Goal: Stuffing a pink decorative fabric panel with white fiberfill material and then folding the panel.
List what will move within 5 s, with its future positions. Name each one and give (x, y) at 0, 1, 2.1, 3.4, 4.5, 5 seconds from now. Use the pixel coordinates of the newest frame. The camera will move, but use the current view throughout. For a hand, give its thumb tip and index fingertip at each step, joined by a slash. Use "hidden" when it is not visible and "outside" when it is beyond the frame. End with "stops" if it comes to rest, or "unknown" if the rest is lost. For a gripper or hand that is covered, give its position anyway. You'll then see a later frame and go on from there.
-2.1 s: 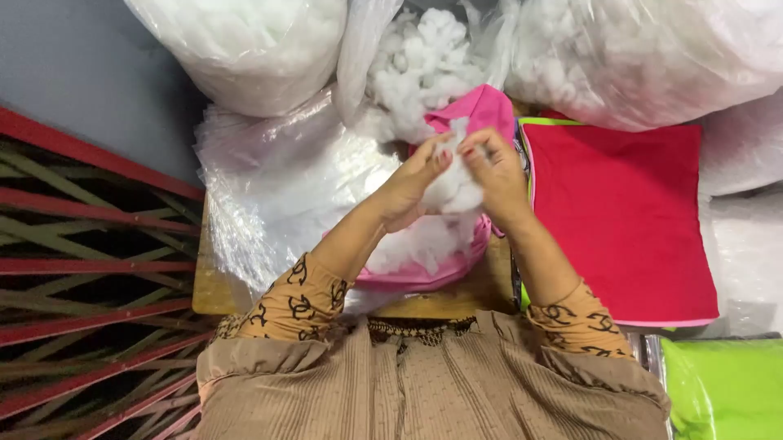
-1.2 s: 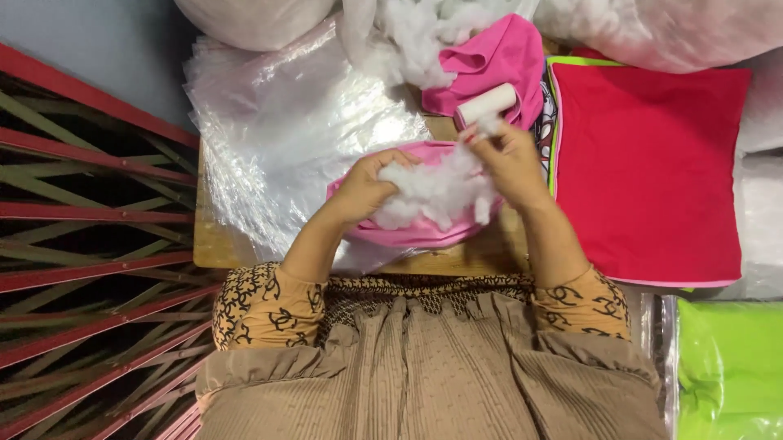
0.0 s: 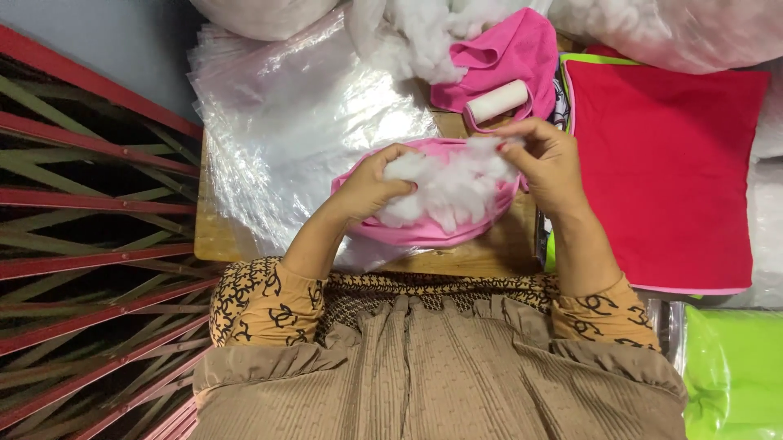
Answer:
white fiberfill clump: (447, 181) (429, 177) (421, 196) (430, 176) (439, 183) (430, 192)
left hand: (412, 192)/(419, 160) (416, 159)/(411, 142) (399, 206)/(411, 185) (425, 185)/(429, 154) (391, 150)/(391, 143) (412, 202)/(422, 200)
right hand: (499, 147)/(500, 129) (441, 184)/(445, 169) (443, 217)/(422, 198) (432, 190)/(435, 140) (484, 172)/(482, 150) (441, 214)/(434, 183)

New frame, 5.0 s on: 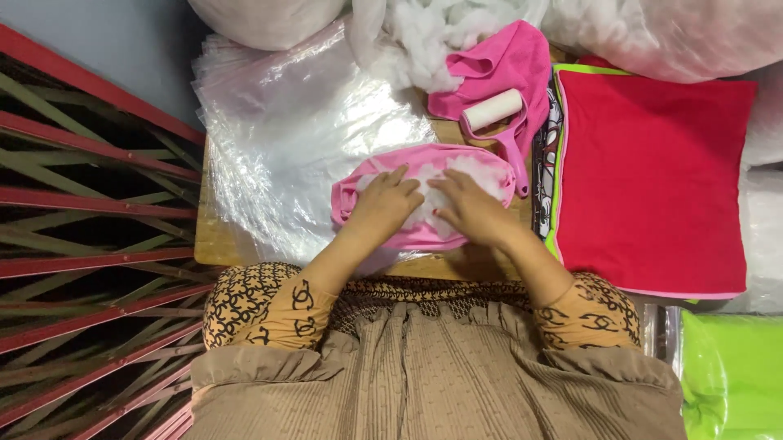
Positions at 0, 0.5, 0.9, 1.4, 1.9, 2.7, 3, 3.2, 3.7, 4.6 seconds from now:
light pink fabric cover: (425, 196) (425, 196) (425, 196) (425, 196) (427, 201) (421, 200) (421, 200) (421, 200) (424, 192) (428, 170)
white fiberfill clump: (428, 196) (431, 197) (421, 196) (430, 196) (430, 196) (423, 194) (426, 191) (422, 198) (427, 188) (436, 169)
left hand: (410, 205)/(420, 204) (413, 190)/(403, 187) (404, 217)/(408, 183) (404, 182)/(399, 153) (379, 161)/(379, 144) (415, 223)/(415, 185) (435, 216)/(423, 181) (365, 165)/(365, 149) (357, 185)/(344, 191) (351, 174)/(355, 162)
right hand: (439, 217)/(431, 187) (454, 187)/(451, 167) (434, 205)/(435, 169) (465, 171)/(459, 144) (489, 164)/(484, 142) (428, 216)/(426, 178) (431, 212)/(426, 172) (467, 188)/(457, 158) (510, 172)/(504, 147) (513, 158)/(518, 146)

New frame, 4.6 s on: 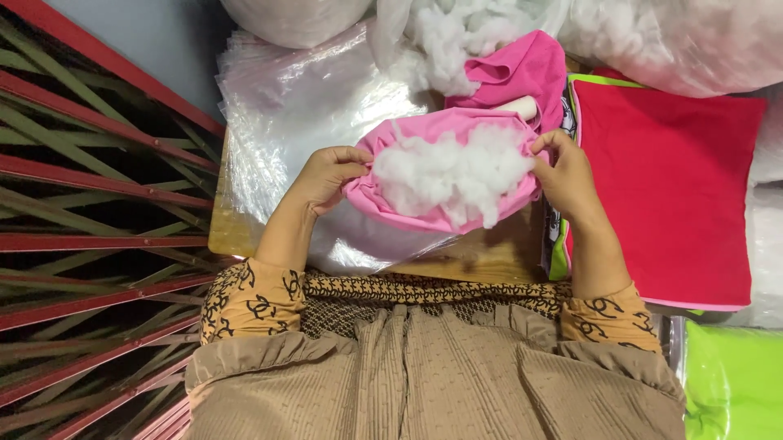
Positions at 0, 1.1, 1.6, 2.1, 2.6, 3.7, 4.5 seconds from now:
light pink fabric cover: (443, 171) (445, 180) (444, 181) (440, 185) (461, 187) (445, 181) (440, 186)
white fiberfill clump: (450, 171) (443, 180) (447, 184) (457, 185) (449, 182) (433, 177) (433, 186)
left hand: (367, 172)/(371, 160) (378, 192)/(387, 176) (397, 190)/(397, 171) (451, 209)/(460, 182) (436, 197)/(424, 177) (357, 181)/(369, 168) (368, 178)/(369, 172)
right hand: (526, 164)/(531, 152) (421, 208)/(407, 189) (521, 171)/(523, 167) (497, 175)/(498, 177) (546, 169)/(551, 167) (522, 187)/(513, 169) (516, 187)/(507, 168)

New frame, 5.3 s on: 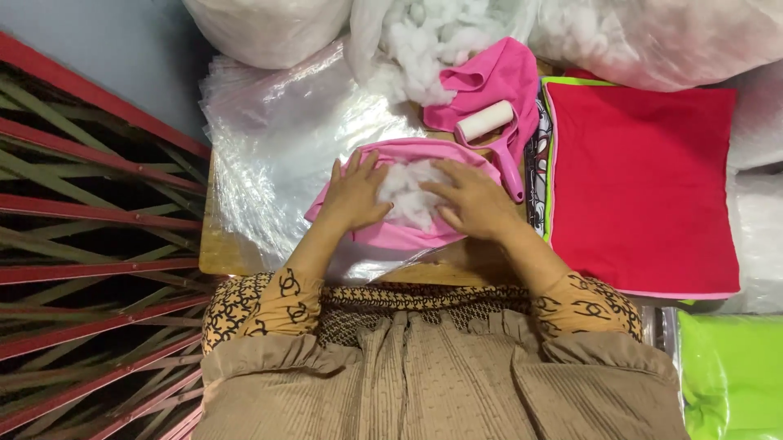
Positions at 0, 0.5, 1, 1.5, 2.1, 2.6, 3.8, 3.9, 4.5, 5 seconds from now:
light pink fabric cover: (410, 196) (416, 200) (427, 186) (437, 199) (424, 198) stops
white fiberfill clump: (411, 191) (415, 195) (427, 191) (437, 213) (427, 207) (416, 196) (428, 196) stops
left hand: (393, 208)/(387, 168) (356, 200)/(353, 187) (350, 180)/(354, 174) (409, 109)/(419, 102) (388, 220)/(354, 197) (365, 202)/(362, 175) (418, 198)/(415, 170) (428, 198)/(425, 169) (425, 192)/(427, 155) (428, 232)/(413, 178)
right hand: (439, 207)/(423, 186) (476, 188)/(455, 160) (519, 174)/(500, 145) (465, 269)/(489, 218) (469, 191)/(478, 156) (494, 191)/(481, 146) (472, 177)/(473, 149) (469, 174)/(470, 143) (434, 178)/(438, 137) (430, 212)/(435, 172)

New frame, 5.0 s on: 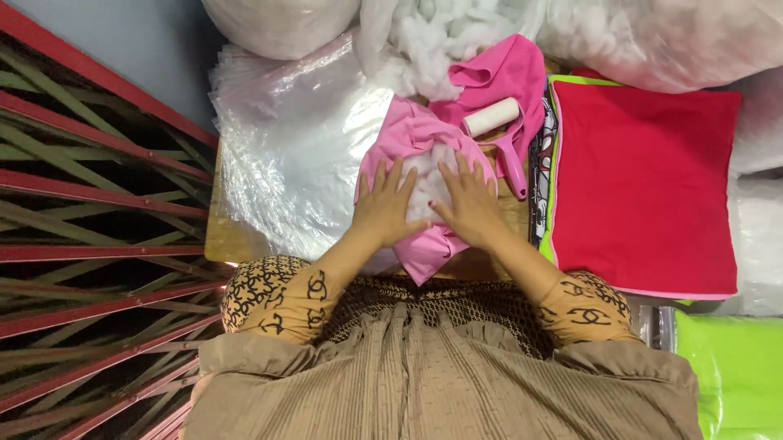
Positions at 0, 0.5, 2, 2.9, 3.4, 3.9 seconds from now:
white fiberfill clump: (428, 71) (428, 71) (442, 106) (422, 178) (431, 171) (431, 177)
left hand: (431, 225)/(416, 172) (427, 132)/(412, 81) (437, 94)/(443, 107) (431, 165)/(429, 153) (419, 174)/(425, 159) (424, 191)/(426, 176)
right hand: (433, 205)/(439, 166) (457, 124)/(464, 80) (443, 147)/(436, 133) (450, 165)/(453, 153) (477, 158)/(482, 141) (432, 185)/(434, 159)

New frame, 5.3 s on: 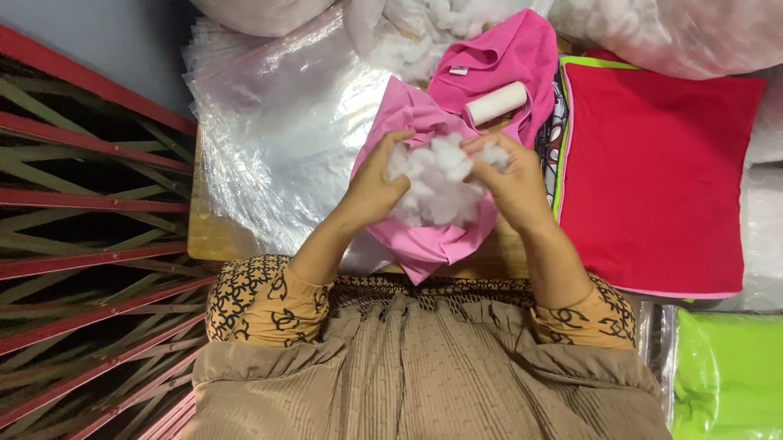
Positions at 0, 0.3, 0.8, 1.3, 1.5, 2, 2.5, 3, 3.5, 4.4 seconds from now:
white fiberfill clump: (438, 171) (424, 175) (438, 173) (434, 178) (438, 177) (441, 178) (426, 174) (430, 178) (428, 184) (425, 188)
left hand: (412, 191)/(419, 135) (403, 186)/(407, 143) (386, 154)/(391, 143) (425, 194)/(431, 165) (398, 176)/(404, 150) (390, 159)/(392, 140) (415, 209)/(414, 179) (410, 174)/(424, 150) (415, 228)/(421, 176) (370, 143)/(366, 142)
right hand: (460, 160)/(465, 148) (425, 201)/(434, 142) (494, 159)/(499, 152) (429, 194)/(434, 161) (473, 166)/(479, 154) (488, 156)/(493, 145) (435, 197)/(432, 168) (438, 218)/(427, 194) (444, 241)/(432, 234) (472, 197)/(481, 163)

